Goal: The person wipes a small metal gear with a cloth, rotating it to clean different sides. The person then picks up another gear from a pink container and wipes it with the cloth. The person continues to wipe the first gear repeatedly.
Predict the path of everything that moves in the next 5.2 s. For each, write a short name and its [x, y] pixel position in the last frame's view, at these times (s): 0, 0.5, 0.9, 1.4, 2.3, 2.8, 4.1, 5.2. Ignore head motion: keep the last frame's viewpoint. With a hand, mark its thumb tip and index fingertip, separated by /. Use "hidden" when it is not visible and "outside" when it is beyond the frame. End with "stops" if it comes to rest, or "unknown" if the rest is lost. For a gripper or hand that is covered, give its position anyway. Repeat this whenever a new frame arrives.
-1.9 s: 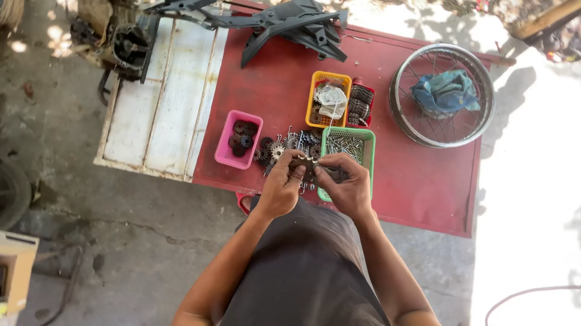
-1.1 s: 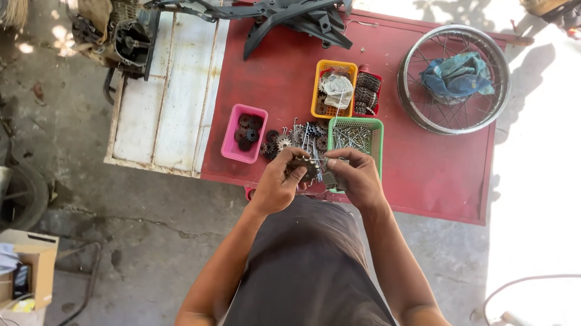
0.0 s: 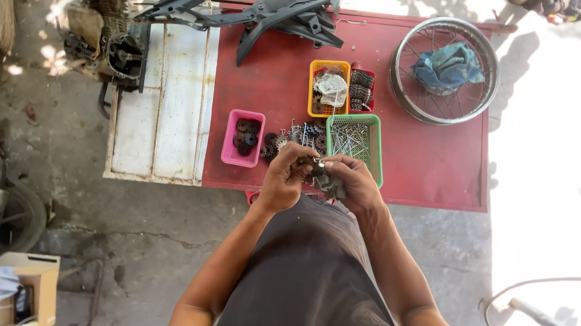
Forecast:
small rusty metal gear: [309, 166] [324, 171] [328, 169] [306, 174] [334, 174] [319, 172] [331, 166] [298, 168]
dirty grey-green cloth: [330, 184] [347, 174] [343, 181] [328, 190] [356, 186] [343, 181] [351, 173] [320, 182]
left hand: [312, 163]/[318, 155] [329, 165]/[331, 154] [333, 167]/[340, 159] [309, 177]/[313, 160] [338, 174]/[333, 163] [325, 172]/[321, 159] [339, 166]/[338, 152] [309, 174]/[311, 153]
right hand: [329, 166]/[326, 162] [341, 167]/[342, 161] [338, 174]/[338, 166] [327, 170]/[329, 163] [355, 173]/[356, 168] [344, 163]/[342, 156] [357, 154]/[356, 151] [323, 167]/[328, 159]

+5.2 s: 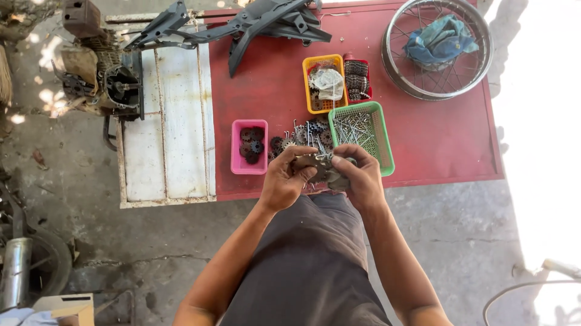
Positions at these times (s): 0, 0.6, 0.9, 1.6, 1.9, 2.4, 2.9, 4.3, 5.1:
small rusty metal gear: [309, 166] [324, 156] [340, 156] [325, 156] [311, 166] [322, 165] [342, 162] [308, 161] [363, 153]
dirty grey-green cloth: [332, 177] [345, 170] [363, 163] [347, 172] [332, 186] [351, 170] [366, 170] [329, 179] [386, 164]
left hand: [320, 170]/[320, 149] [332, 158]/[327, 144] [350, 156]/[346, 140] [331, 159]/[325, 146] [316, 168]/[315, 156] [329, 164]/[327, 152] [349, 162]/[347, 152] [317, 163]/[318, 148] [371, 159]/[369, 138]
right hand: [333, 161]/[336, 152] [342, 155]/[340, 150] [356, 141]/[353, 139] [341, 161]/[343, 153] [331, 167]/[332, 162] [339, 166]/[340, 161] [360, 153]/[356, 149] [324, 167]/[327, 162] [384, 142]/[382, 136]

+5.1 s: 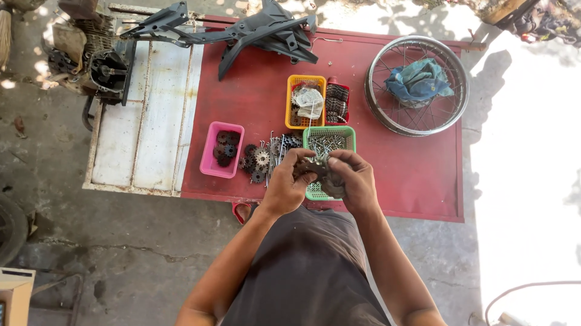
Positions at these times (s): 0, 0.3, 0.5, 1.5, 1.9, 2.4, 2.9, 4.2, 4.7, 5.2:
small rusty metal gear: [310, 168] [318, 171] [320, 172] [259, 166] [267, 166] [298, 172] [300, 171] [268, 159] [302, 160] [307, 162]
dirty grey-green cloth: [330, 183] [341, 186] [340, 189] [275, 187] [284, 188] [320, 185] [323, 191] [281, 180] [319, 177] [325, 183]
left hand: [315, 175]/[315, 154] [325, 175]/[323, 161] [325, 176]/[327, 165] [266, 174]/[268, 156] [275, 174]/[277, 155] [304, 178]/[308, 160] [308, 177]/[307, 160] [275, 165]/[273, 149] [307, 162]/[308, 150] [314, 165]/[313, 149]
right hand: [331, 161]/[332, 156] [333, 172]/[334, 165] [337, 169]/[337, 163] [275, 170]/[278, 164] [284, 174]/[284, 167] [321, 165]/[319, 161] [317, 174]/[319, 168] [284, 159]/[286, 156] [321, 153]/[321, 151] [321, 158]/[323, 152]

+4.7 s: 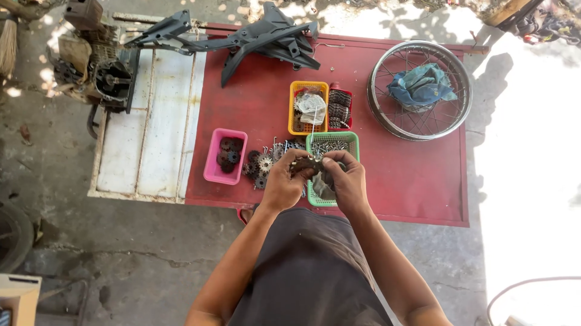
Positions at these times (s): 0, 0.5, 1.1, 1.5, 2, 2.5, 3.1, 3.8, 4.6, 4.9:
small rusty metal gear: [306, 167] [311, 170] [274, 166] [261, 169] [271, 163] [306, 173] [300, 172] [263, 168] [302, 170] [309, 172]
dirty grey-green cloth: [323, 184] [330, 189] [286, 190] [276, 190] [286, 185] [321, 188] [316, 191] [274, 191] [322, 188] [327, 191]
left hand: [311, 169]/[312, 157] [318, 172]/[317, 157] [277, 170]/[281, 159] [267, 177]/[274, 163] [276, 168]/[279, 153] [307, 175]/[314, 164] [304, 174]/[294, 161] [270, 172]/[269, 156] [309, 173]/[307, 157] [316, 174]/[306, 159]
right hand: [326, 160]/[325, 158] [326, 165]/[327, 159] [286, 170]/[288, 163] [279, 168]/[284, 163] [284, 168]/[291, 162] [319, 164]/[320, 161] [314, 171]/[312, 164] [278, 170]/[282, 164] [321, 165]/[324, 160] [326, 175]/[327, 170]

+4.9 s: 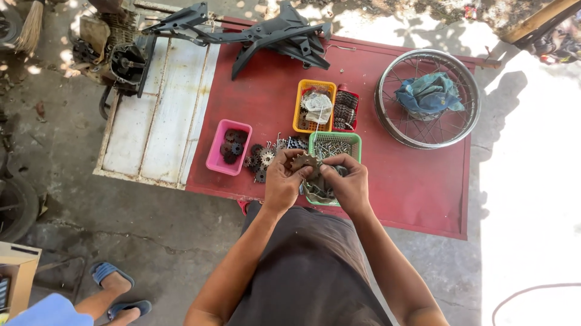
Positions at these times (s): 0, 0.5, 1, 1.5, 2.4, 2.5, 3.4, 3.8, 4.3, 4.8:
small rusty metal gear: [305, 166] [291, 162] [265, 161] [260, 161] [308, 171] [306, 171] [257, 168] [267, 164] [302, 165] [296, 172]
dirty grey-green cloth: [320, 186] [316, 182] [270, 185] [273, 183] [329, 187] [323, 191] [263, 193] [271, 187] [317, 186] [313, 188]
left hand: [311, 168]/[303, 152] [302, 169]/[298, 152] [269, 165]/[267, 150] [266, 165]/[267, 152] [314, 173]/[315, 157] [312, 171]/[314, 155] [263, 173]/[267, 158] [274, 168]/[273, 155] [307, 167]/[307, 157] [299, 174]/[299, 165]
right hand: [321, 170]/[322, 165] [319, 160]/[320, 156] [280, 168]/[283, 164] [283, 163]/[287, 160] [329, 164]/[331, 158] [321, 167]/[323, 161] [273, 176]/[278, 169] [281, 169]/[287, 164] [316, 169]/[319, 162] [309, 162]/[311, 157]

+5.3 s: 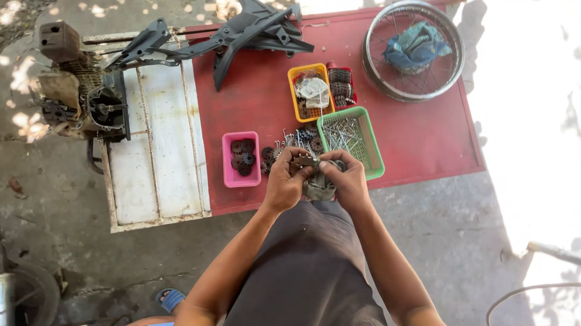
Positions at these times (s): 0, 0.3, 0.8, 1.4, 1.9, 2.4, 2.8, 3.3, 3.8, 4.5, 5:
small rusty metal gear: [305, 166] [304, 175] [319, 160] [348, 155] [332, 158] [307, 173] [315, 169] [354, 156] [356, 159] [310, 170] [314, 163]
dirty grey-green cloth: [320, 185] [315, 193] [335, 181] [372, 161] [345, 176] [323, 188] [327, 187] [377, 159] [373, 174] [324, 191] [325, 183]
left hand: [313, 166]/[311, 153] [310, 178]/[311, 168] [330, 162]/[325, 146] [358, 154]/[353, 143] [336, 160]/[335, 150] [314, 174]/[315, 160] [323, 173]/[322, 161] [362, 158]/[362, 146] [359, 160]/[363, 151] [319, 173]/[313, 158] [320, 165]/[318, 156]
right hand: [321, 167]/[322, 160] [315, 168]/[316, 165] [334, 163]/[335, 155] [369, 139]/[367, 133] [343, 156]/[343, 150] [326, 169]/[328, 161] [330, 170]/[332, 163] [377, 137]/[375, 130] [366, 156]/[363, 150] [325, 169]/[328, 163] [330, 161]/[329, 155]

